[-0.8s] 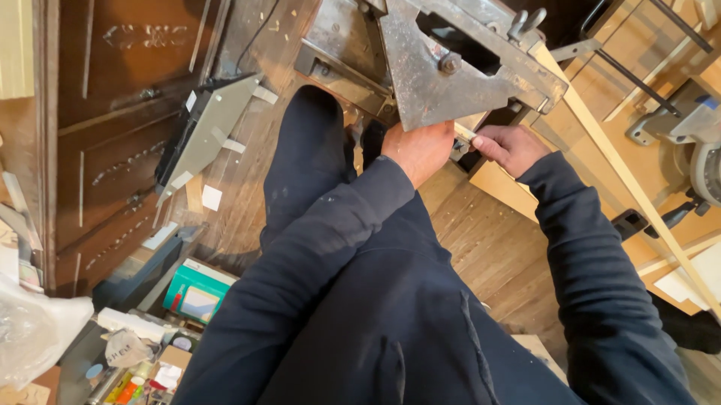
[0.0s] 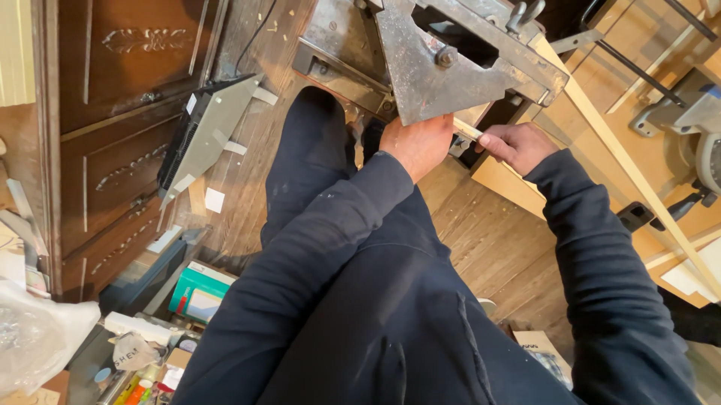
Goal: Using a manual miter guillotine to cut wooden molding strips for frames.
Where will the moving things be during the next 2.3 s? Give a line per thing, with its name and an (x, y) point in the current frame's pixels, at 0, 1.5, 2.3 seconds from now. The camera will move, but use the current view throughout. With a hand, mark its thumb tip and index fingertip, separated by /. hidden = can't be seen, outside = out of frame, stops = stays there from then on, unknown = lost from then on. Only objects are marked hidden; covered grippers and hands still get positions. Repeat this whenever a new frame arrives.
short pale wooden molding strip: (465, 129) (481, 142) (492, 228)
left hand: (444, 129)/(440, 122) (455, 134)/(439, 116) (471, 174)/(474, 170)
right hand: (481, 139)/(481, 151) (509, 159)/(508, 170) (509, 239)/(475, 256)

